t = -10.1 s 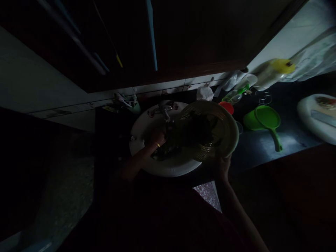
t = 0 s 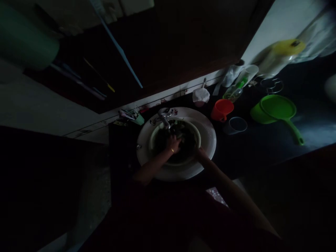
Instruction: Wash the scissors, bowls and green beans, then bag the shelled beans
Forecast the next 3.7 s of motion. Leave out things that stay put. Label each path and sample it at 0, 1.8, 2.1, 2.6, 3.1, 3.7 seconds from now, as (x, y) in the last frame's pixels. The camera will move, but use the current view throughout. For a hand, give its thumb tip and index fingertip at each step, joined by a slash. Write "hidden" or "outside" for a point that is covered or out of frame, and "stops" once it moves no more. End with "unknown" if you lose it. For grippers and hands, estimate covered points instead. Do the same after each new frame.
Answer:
left hand: (178, 146)/(178, 137) (166, 140)/(165, 140) (170, 139)/(169, 138) (186, 149)/(183, 140) (174, 136)/(171, 128) (179, 144)/(179, 137)

